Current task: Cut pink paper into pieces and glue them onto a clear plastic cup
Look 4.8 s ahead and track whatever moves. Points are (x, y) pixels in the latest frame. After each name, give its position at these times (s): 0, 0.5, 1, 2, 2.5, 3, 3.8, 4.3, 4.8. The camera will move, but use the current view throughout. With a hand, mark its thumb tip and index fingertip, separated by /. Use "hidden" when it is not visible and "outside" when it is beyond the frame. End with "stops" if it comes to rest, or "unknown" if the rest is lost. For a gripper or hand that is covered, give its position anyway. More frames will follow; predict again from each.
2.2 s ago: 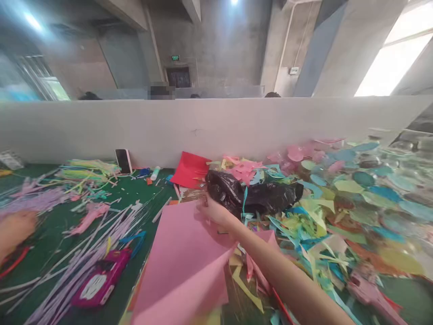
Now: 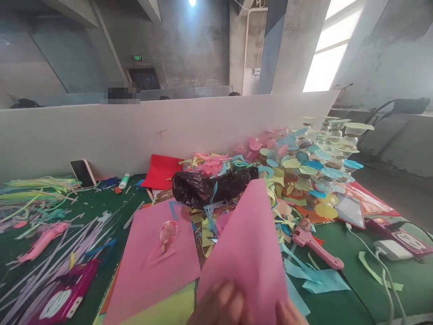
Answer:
pink paper sheet: hidden (244, 269) (251, 274) (216, 254) (212, 258) (214, 258) (226, 258) (223, 259) (221, 274)

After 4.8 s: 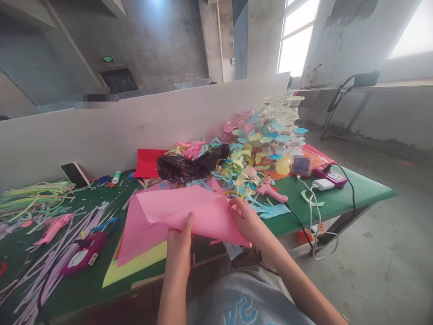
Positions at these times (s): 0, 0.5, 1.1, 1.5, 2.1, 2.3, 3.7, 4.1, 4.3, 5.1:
pink paper sheet: (193, 212) (191, 206) (195, 208) (200, 215) (201, 215) (202, 216) (200, 210) (202, 207) (203, 206) (207, 206)
right hand: (232, 207)/(228, 210) (229, 205)/(229, 211) (225, 206)/(227, 221) (224, 205)/(230, 218) (226, 204)/(233, 218) (227, 203)/(234, 217) (228, 203)/(231, 216) (231, 201)/(233, 214) (232, 200)/(236, 213) (237, 198)/(244, 210)

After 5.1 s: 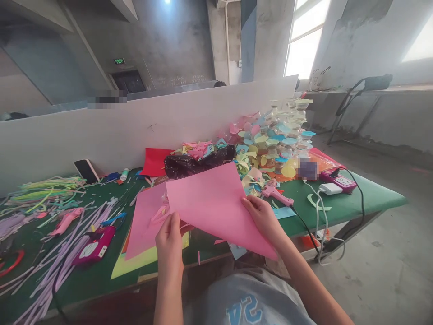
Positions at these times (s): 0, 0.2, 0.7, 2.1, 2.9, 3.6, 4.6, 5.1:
pink paper sheet: (213, 205) (215, 204) (211, 210) (198, 183) (229, 180) (228, 182) (216, 184) (194, 184)
left hand: (179, 212)/(184, 214) (185, 214)/(186, 213) (187, 227)/(187, 227) (193, 212)/(197, 219) (220, 214)/(220, 236) (219, 216)/(220, 241) (204, 216)/(205, 237) (187, 217)/(186, 236)
right hand: (243, 198)/(249, 210) (245, 197)/(252, 209) (243, 199)/(252, 210) (227, 211)/(232, 220) (223, 214)/(226, 238) (242, 203)/(249, 219) (292, 182)/(290, 194) (318, 180)/(310, 190)

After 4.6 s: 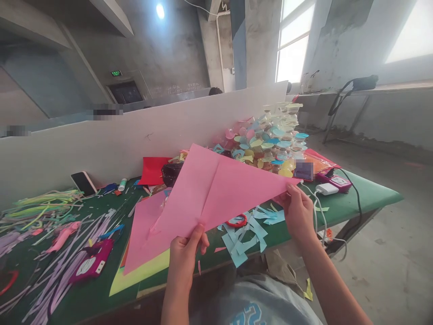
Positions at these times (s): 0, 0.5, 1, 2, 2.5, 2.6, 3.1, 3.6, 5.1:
pink paper sheet: (213, 191) (192, 193) (173, 196) (180, 212) (198, 217) (203, 219) (209, 214) (209, 210) (162, 212)
red and yellow scissors: (235, 220) (235, 220) (235, 220) (235, 220) (235, 220) hidden hidden hidden (220, 201)
left hand: (202, 225)/(205, 246) (185, 226)/(185, 246) (171, 230)/(167, 249) (187, 220)/(183, 212) unknown
right hand: (287, 186)/(287, 198) (312, 183)/(306, 192) (295, 180)/(284, 189) (243, 212)/(235, 218) (238, 222)/(229, 223) (232, 221)/(229, 232) (232, 214)/(236, 226) (236, 208)/(232, 217) (226, 205)/(229, 201)

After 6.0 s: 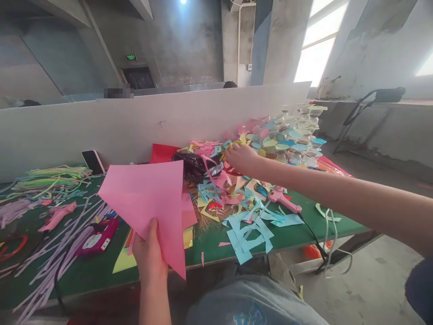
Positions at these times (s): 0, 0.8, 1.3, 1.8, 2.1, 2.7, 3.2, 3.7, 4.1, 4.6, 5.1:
pink paper sheet: (152, 200) (149, 204) (167, 195) (186, 195) (188, 197) (189, 198) stops
red and yellow scissors: (225, 161) (235, 163) (239, 204) (248, 222) (248, 224) (247, 226) (247, 227) (246, 226) stops
left hand: (156, 217)/(151, 213) (154, 220)/(151, 215) (169, 218)/(165, 214) (181, 218)/(178, 217) stops
right hand: (233, 164)/(229, 158) (225, 161)/(232, 176) (234, 208)/(244, 219) (245, 225)/(255, 238) (246, 227)/(258, 241) (245, 230)/(258, 243) (244, 230)/(258, 241) (243, 229)/(257, 240) (244, 233)/(254, 241) (249, 244)/(249, 245) (244, 232)/(252, 242)

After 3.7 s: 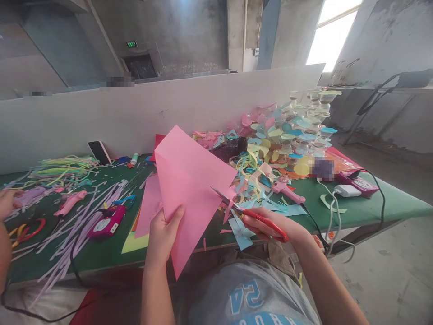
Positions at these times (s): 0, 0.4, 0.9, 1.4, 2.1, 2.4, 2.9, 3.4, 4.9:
pink paper sheet: (189, 189) (190, 189) (191, 189) (191, 189) (190, 188) (192, 187) (196, 188) stops
right hand: (243, 216)/(256, 228) (243, 220)/(254, 229) (248, 231)/(248, 232) (244, 219)/(252, 229) (241, 221)/(255, 228) (243, 223)/(251, 228) (241, 220)/(252, 227) stops

